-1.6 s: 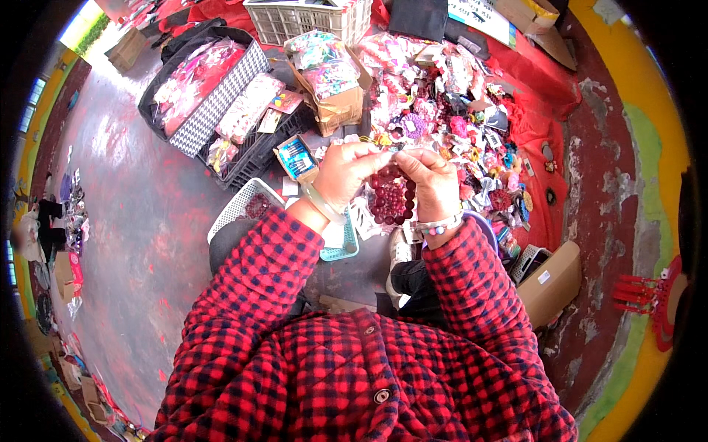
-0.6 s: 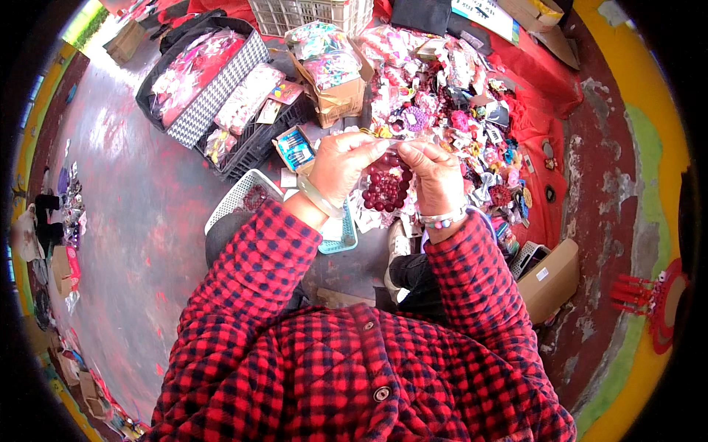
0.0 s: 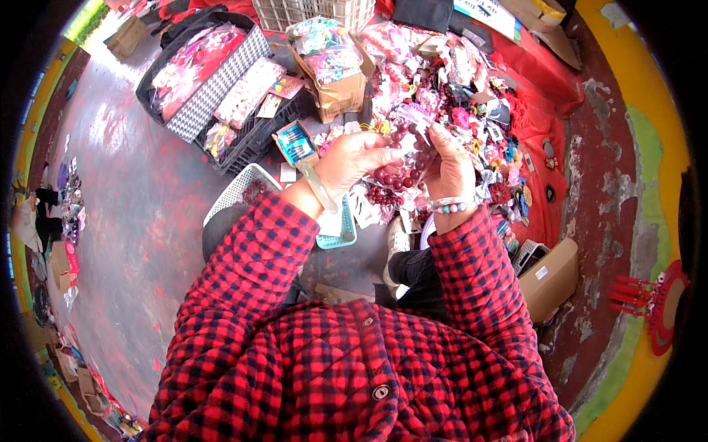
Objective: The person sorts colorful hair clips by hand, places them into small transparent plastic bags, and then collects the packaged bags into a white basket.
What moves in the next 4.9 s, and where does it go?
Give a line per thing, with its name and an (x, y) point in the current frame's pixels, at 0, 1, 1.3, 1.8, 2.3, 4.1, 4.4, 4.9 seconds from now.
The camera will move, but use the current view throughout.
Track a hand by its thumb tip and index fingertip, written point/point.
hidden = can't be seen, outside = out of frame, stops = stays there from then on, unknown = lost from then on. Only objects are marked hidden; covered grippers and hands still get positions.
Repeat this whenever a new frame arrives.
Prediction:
dark red bead bracelet in clear plastic bag: (403, 158) (389, 168) (394, 169) (405, 152) (400, 142) (398, 148) (394, 149) (387, 159)
left hand: (394, 149)/(400, 151) (389, 168)/(403, 146) (385, 169)/(393, 162) (400, 159)/(404, 149) (390, 145)/(387, 142) (391, 145)/(392, 130) (386, 149)/(388, 140) (383, 153)/(386, 147)
right hand: (435, 128)/(428, 125) (414, 139)/(409, 135) (418, 139)/(412, 133) (439, 129)/(436, 126) (433, 127)/(429, 122) (423, 130)/(418, 125) (418, 131)/(413, 124) (410, 136)/(407, 128)

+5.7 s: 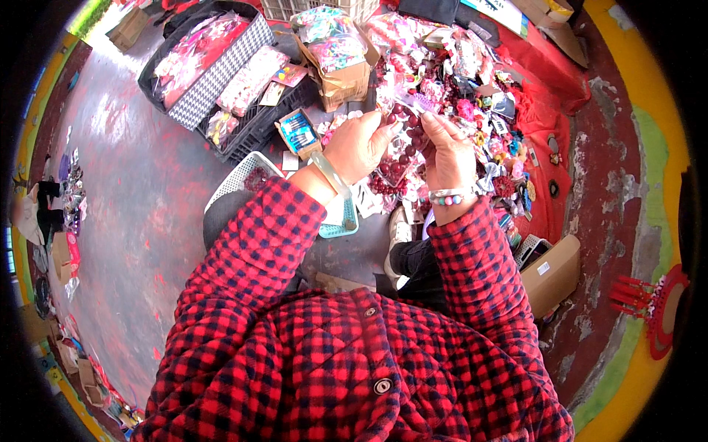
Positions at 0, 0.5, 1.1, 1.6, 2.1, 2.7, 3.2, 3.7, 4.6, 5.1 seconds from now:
dark red bead bracelet in clear plastic bag: (400, 139) (392, 143) (385, 153) (386, 155) (386, 156) (389, 153) (391, 115) (382, 121) (198, 157) (233, 214)
left hand: (396, 128)/(382, 135) (396, 122)/(399, 121) (388, 120)/(391, 119) (387, 117)/(389, 118) (386, 122)/(389, 121) (372, 104)/(386, 115) (354, 92)/(368, 92) (368, 105)/(377, 109) (169, 177)/(175, 170) (218, 230)/(218, 227)
right hand: (426, 118)/(423, 113) (417, 122)/(412, 116) (404, 130)/(401, 123) (404, 127)/(402, 121) (407, 128)/(404, 126) (421, 114)/(408, 114) (421, 116)/(411, 115) (410, 121)/(405, 123) (411, 147)/(399, 141) (390, 176)/(383, 178)

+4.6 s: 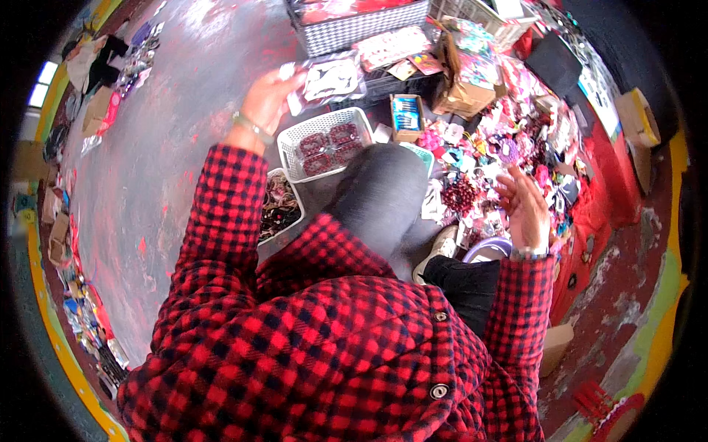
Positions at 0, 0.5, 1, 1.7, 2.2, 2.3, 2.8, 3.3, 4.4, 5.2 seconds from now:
dark red bead bracelet in clear plastic bag: (330, 80) (303, 149) (305, 149) (313, 146) stops
left hand: (302, 77)/(309, 75) (284, 158)/(286, 155) (293, 155)/(297, 151) (293, 149)/(287, 149) (306, 171)/(307, 175) (321, 183)/(318, 185) (335, 164)/(335, 166) (436, 148)/(436, 151) (409, 244)/(406, 237) (382, 229)/(376, 222)
right hand: (523, 182)/(513, 171) (491, 194)/(480, 193) (482, 191)/(471, 192) (484, 195)/(476, 197) (486, 199)/(476, 200) (486, 201)/(476, 201) (527, 240)/(519, 230) (508, 366)/(504, 361) (481, 283)/(472, 287) (464, 201)/(466, 197)

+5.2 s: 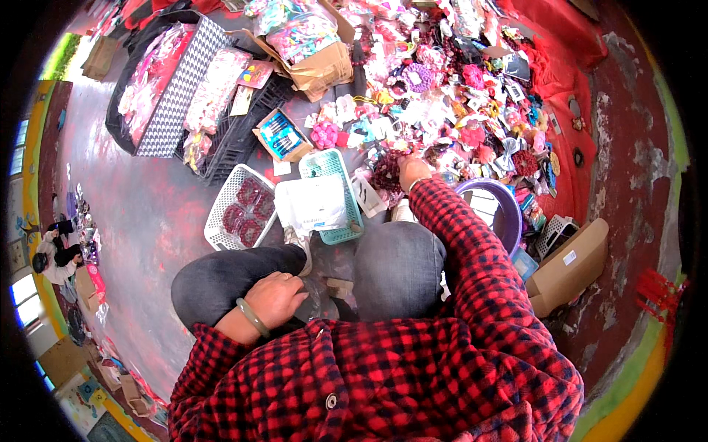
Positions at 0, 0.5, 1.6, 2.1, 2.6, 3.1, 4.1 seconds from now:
dark red bead bracelet: (392, 168) (362, 208) (315, 241) (328, 248) (318, 258) (273, 222) hidden
grey-brown cloth: hidden hidden (460, 291) (469, 296) (571, 320) (274, 225) (320, 202)
left hand: (304, 295)/(297, 291) (273, 249)/(305, 234) (305, 228)/(327, 214) (320, 235)/(341, 218) (298, 242)/(325, 236) (250, 198)/(267, 146) (311, 188)/(314, 148)
right hand: (402, 167)/(403, 160) (386, 196)/(369, 205) (468, 303)/(472, 297) (485, 291)/(486, 285) (610, 338)/(611, 297) (319, 242)/(284, 178) (317, 185)/(300, 125)

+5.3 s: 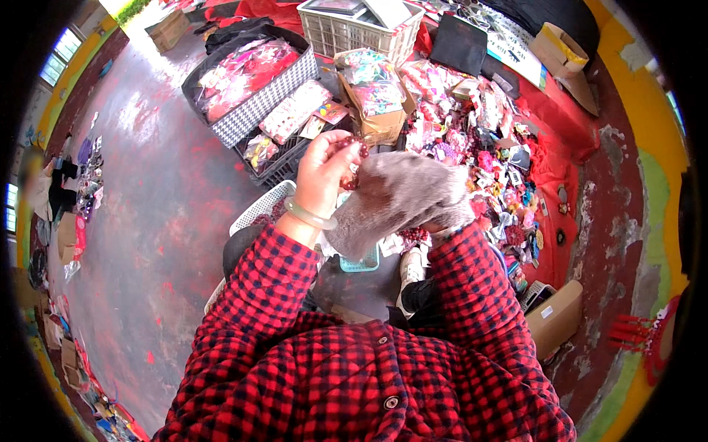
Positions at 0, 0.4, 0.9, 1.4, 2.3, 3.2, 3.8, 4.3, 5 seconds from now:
dark red bead bracelet: (353, 161) (381, 193) (393, 207) (385, 201) (388, 201) (382, 188) (377, 179) (386, 208) (380, 185)
grey-brown cloth: (398, 196) (416, 188) (420, 193) (414, 193) (411, 193) (399, 186) (416, 176) (405, 176) (408, 173)
left hand: (352, 148)/(352, 136) (376, 163)/(387, 159) (390, 165)/(411, 167) (376, 162)/(387, 171) (383, 167)/(398, 167) (380, 159)/(397, 160) (356, 154)/(374, 164) (382, 164)/(394, 185) (357, 158)/(380, 179)
right hand: (432, 162)/(407, 155) (390, 169)/(384, 162) (429, 162)/(410, 161) (395, 183)/(390, 179) (417, 162)/(401, 170) (400, 171)/(394, 173) (440, 150)/(411, 145) (403, 170)/(393, 171) (395, 184)/(386, 185)

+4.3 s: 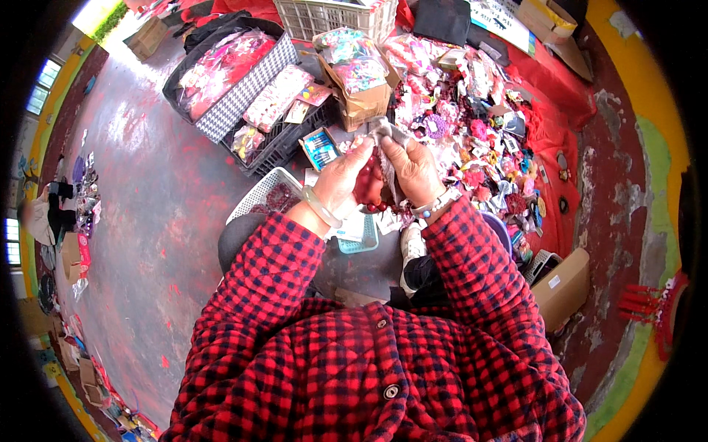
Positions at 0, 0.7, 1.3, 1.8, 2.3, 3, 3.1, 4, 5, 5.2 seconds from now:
dark red bead bracelet: (371, 185) (359, 160) (365, 162) (357, 168) (373, 190) (357, 161) (361, 166) (373, 190) (361, 181) (372, 182)
grey-brown cloth: (387, 149) (390, 145) (401, 145) (385, 137) (391, 141) (416, 118) (388, 134) (380, 150) (381, 140) (385, 145)
left hand: (360, 139)/(376, 159) (332, 135)/(358, 154) (338, 132)/(357, 162) (342, 144)/(360, 178) (372, 146)/(385, 182) (338, 137)/(356, 149) (340, 133)/(358, 145) (365, 145)/(383, 166) (351, 139)/(365, 161) (360, 142)/(375, 160)
right hand: (385, 143)/(374, 145) (377, 158)/(368, 160) (428, 116)/(399, 115) (384, 156)/(370, 142) (391, 136)/(381, 146) (449, 123)/(412, 102) (427, 147)/(387, 130) (388, 144)/(384, 148) (385, 147)/(372, 134) (383, 148)/(377, 141)

